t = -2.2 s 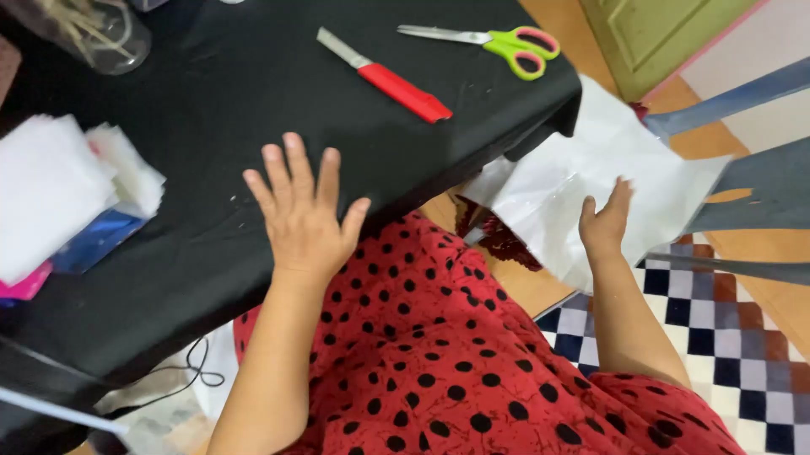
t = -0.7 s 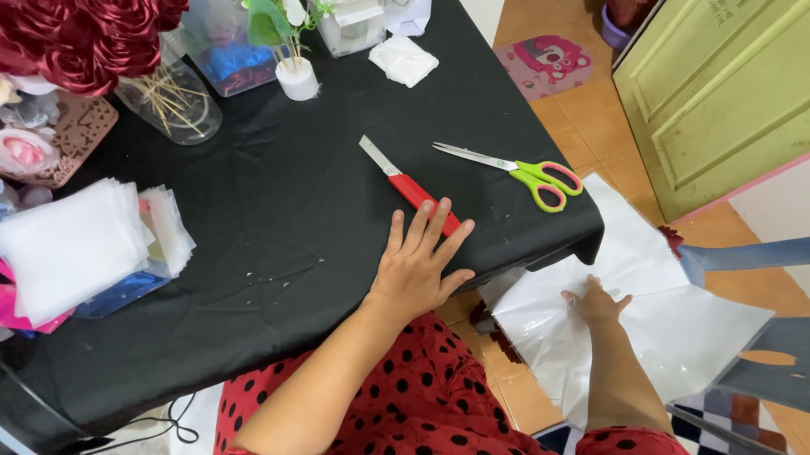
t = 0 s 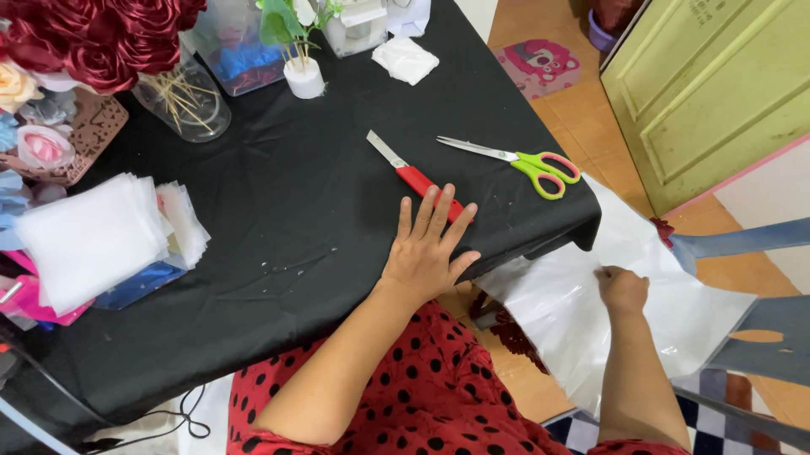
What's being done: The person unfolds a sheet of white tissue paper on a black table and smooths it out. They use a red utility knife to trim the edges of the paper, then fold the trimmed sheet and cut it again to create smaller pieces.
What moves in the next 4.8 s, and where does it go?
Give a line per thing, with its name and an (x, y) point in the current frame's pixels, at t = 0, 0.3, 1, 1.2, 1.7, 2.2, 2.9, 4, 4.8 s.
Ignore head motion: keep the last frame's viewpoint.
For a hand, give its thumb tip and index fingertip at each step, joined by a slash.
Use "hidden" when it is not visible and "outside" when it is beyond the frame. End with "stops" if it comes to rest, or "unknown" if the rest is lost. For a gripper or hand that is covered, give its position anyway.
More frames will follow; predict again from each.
translucent white tissue sheet: (620, 297) (617, 294) (627, 292) (629, 291) (647, 296) (518, 296) (219, 294) (233, 281) outside
red utility knife: (415, 178) (415, 178) (415, 178) (415, 178) (415, 178) (415, 178) (398, 181) (489, 129) (489, 129)
left hand: (482, 252)/(477, 200) (478, 253)/(473, 205) (476, 249)/(475, 204) (474, 249)/(474, 204) (476, 248)/(474, 203) (465, 259)/(457, 209) (213, 289)/(203, 265) (235, 269)/(227, 243) (213, 396)/(184, 305)
right hand: (597, 267)/(603, 267) (627, 264)/(630, 262) (656, 273)/(652, 276) (666, 273)/(660, 277) (718, 246)/(714, 244) unknown

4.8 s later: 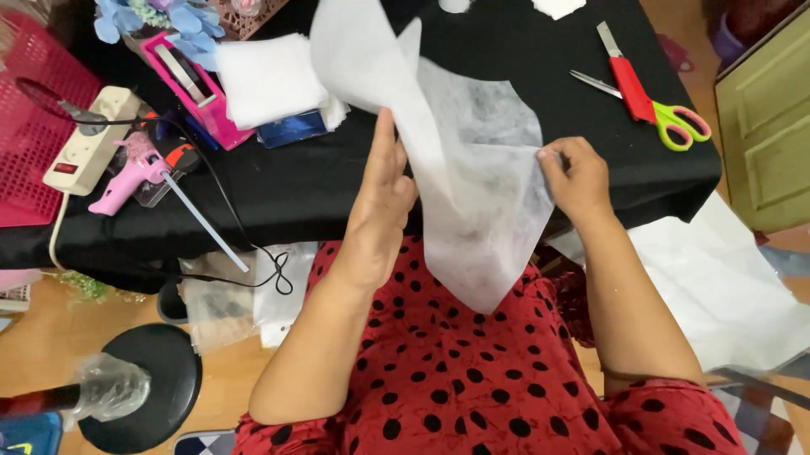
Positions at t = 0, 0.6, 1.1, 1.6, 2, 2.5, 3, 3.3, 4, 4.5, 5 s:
translucent white tissue sheet: (449, 158) (514, 154) (500, 160) (492, 182) (497, 181) (489, 190) (487, 212) (494, 243) (500, 235) (501, 172) (493, 164)
left hand: (410, 175)/(387, 110) (402, 147)/(339, 123) (381, 170)/(343, 127) (345, 182)/(358, 174) (351, 202)/(344, 172) (355, 278)/(350, 265) (340, 297)/(306, 249) (323, 306)/(311, 266) (324, 294)/(323, 248) (334, 158)/(346, 158) (355, 149)/(323, 116)
right hand: (546, 153)/(547, 149) (669, 136)/(667, 145) (649, 160)/(674, 129) (660, 181)/(677, 143) (652, 190)/(666, 155) (640, 279)/(618, 258) (676, 289)/(702, 245) (730, 299)/(750, 260) (773, 260)/(770, 244) (658, 126)/(662, 141) (637, 118)/(652, 133)

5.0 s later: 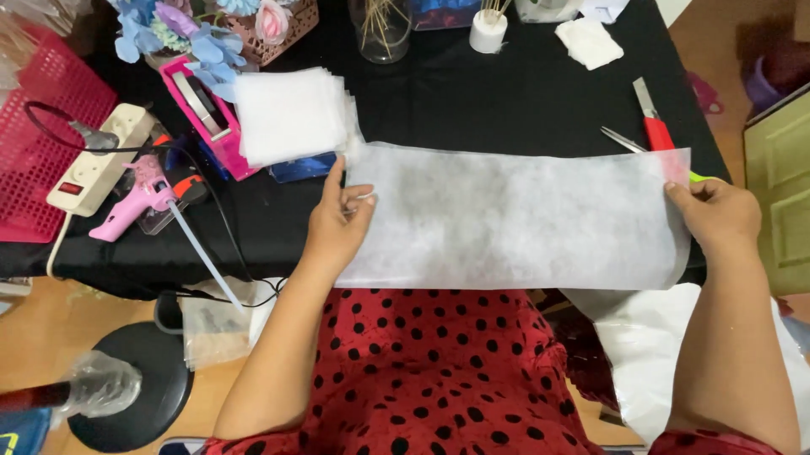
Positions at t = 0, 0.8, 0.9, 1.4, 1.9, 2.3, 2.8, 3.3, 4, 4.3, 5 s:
translucent white tissue sheet: (513, 221) (510, 217) (512, 219) (518, 221) (522, 223) (486, 267) (571, 227) (533, 216) (521, 204) (522, 202) (527, 196)
left hand: (369, 200)/(339, 159) (402, 305)/(393, 245) (397, 302)/(394, 246) (360, 273)/(377, 245) (368, 261)/(383, 243) (366, 269)/(263, 282) (362, 191)/(360, 174) (517, 56)/outside (463, 298)/(453, 275) (493, 284)/(478, 260) (497, 283)/(501, 277)
right hand: (670, 184)/(684, 200) (550, 213)/(564, 166) (528, 215)/(545, 174) (514, 276)/(529, 203) (522, 272)/(520, 263) (605, 265)/(587, 247) (632, 168)/(622, 149) (575, 189)/(569, 172) (517, 195)/(528, 150) (502, 186)/(517, 149) (509, 181)/(526, 146)

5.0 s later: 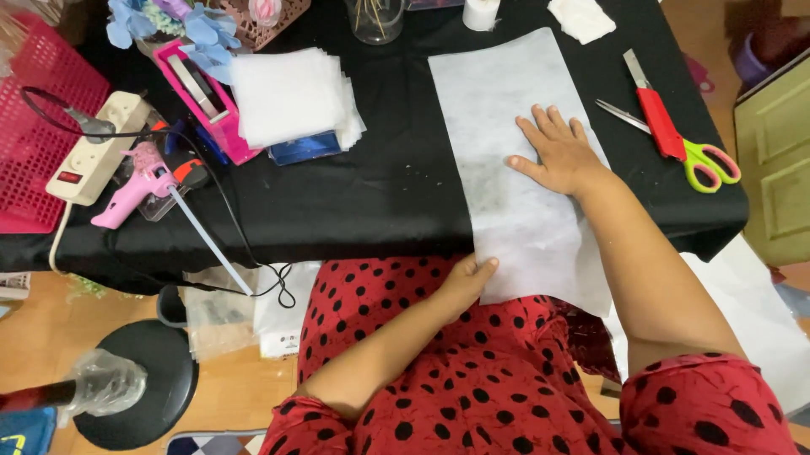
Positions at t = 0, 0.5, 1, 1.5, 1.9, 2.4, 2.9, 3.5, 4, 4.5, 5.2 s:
translucent white tissue sheet: (521, 171) (522, 171) (523, 188) (502, 177) (509, 160) (467, 176) (479, 170) (481, 156) (483, 156) (487, 161) (486, 165)
left hand: (495, 259)/(499, 254) (498, 264)/(506, 259) (480, 258)/(486, 238) (456, 218)/(457, 175) (459, 205)/(456, 158) (408, 236)/(396, 190) (427, 240)/(415, 196) (424, 240)/(406, 187) (427, 232)/(409, 185) (432, 240)/(406, 197) (430, 273)/(414, 239)
right hand: (503, 156)/(519, 122) (525, 142)/(535, 106) (562, 118)/(595, 81) (559, 89)/(594, 52) (568, 84)/(599, 51) (506, 90)/(529, 50) (523, 82)/(551, 44) (532, 63)/(559, 20) (533, 80)/(558, 43) (488, 136)/(503, 100) (488, 153)/(503, 108)

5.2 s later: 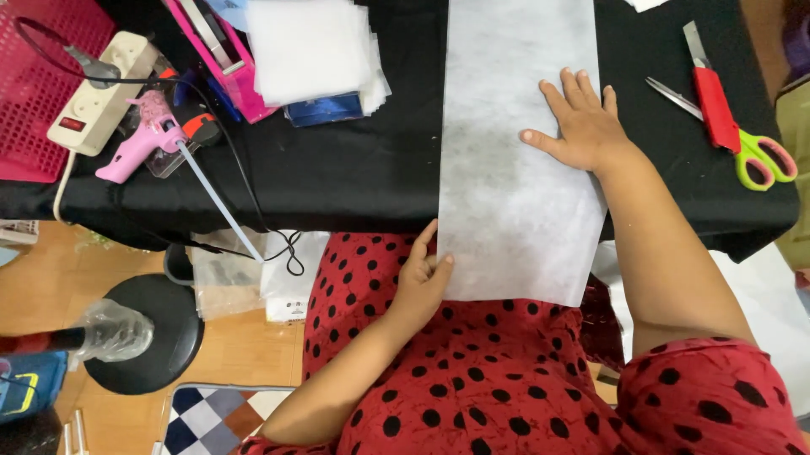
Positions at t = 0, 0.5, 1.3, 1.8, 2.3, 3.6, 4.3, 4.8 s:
left hand: (449, 257)/(434, 219) (447, 261)/(439, 223) (448, 259)/(439, 225) (447, 258)/(438, 226) (448, 260)/(439, 227) (450, 262)/(444, 229) (449, 259)/(445, 228) (452, 264)/(452, 239)
right hand: (522, 132)/(543, 82) (522, 133)/(542, 82) (521, 132)/(541, 81) (521, 132)/(541, 79) (522, 133)/(541, 81) (517, 136)/(539, 82) (609, 122)/(641, 73) (686, 104)/(727, 75)

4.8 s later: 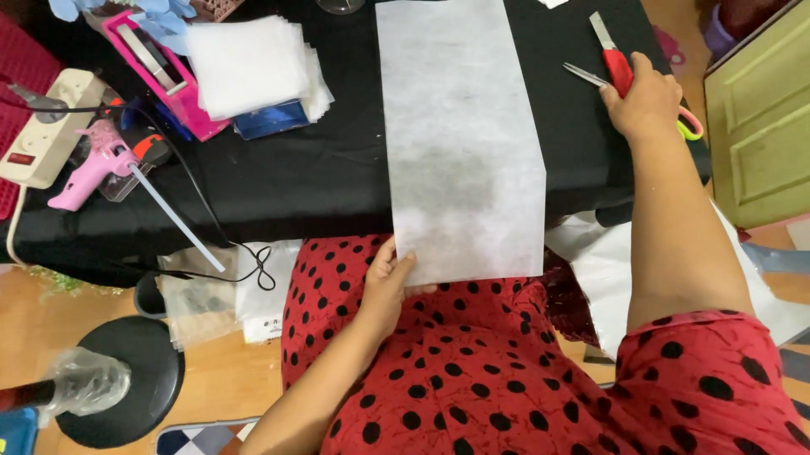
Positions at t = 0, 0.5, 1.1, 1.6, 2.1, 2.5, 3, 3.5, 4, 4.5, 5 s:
translucent white tissue sheet: (461, 142) (465, 138) (477, 149) stops
red utility knife: (618, 66) (631, 67) (642, 313) (618, 370) (593, 358) (577, 342) (593, 339) (577, 334) (579, 332) (574, 318) (567, 309)
left hand: (412, 254)/(411, 232) (427, 270)/(423, 247) (487, 268)/(482, 271) (528, 241)/(528, 239) (535, 238)/(541, 242) (545, 240)/(544, 239) (542, 242)/(542, 240) (544, 241)/(541, 236) (535, 240)/(529, 240) (542, 239)/(535, 240) (547, 245)/(542, 240)
right hand: (605, 87)/(634, 58) (632, 93)/(666, 56) (641, 345)/(624, 308) (617, 399)/(594, 341) (580, 381)/(566, 324) (561, 362)/(558, 313) (580, 364)/(578, 315) (566, 356)/(563, 311) (568, 357)/(567, 310) (560, 348)/(564, 301) (549, 327)/(560, 284)

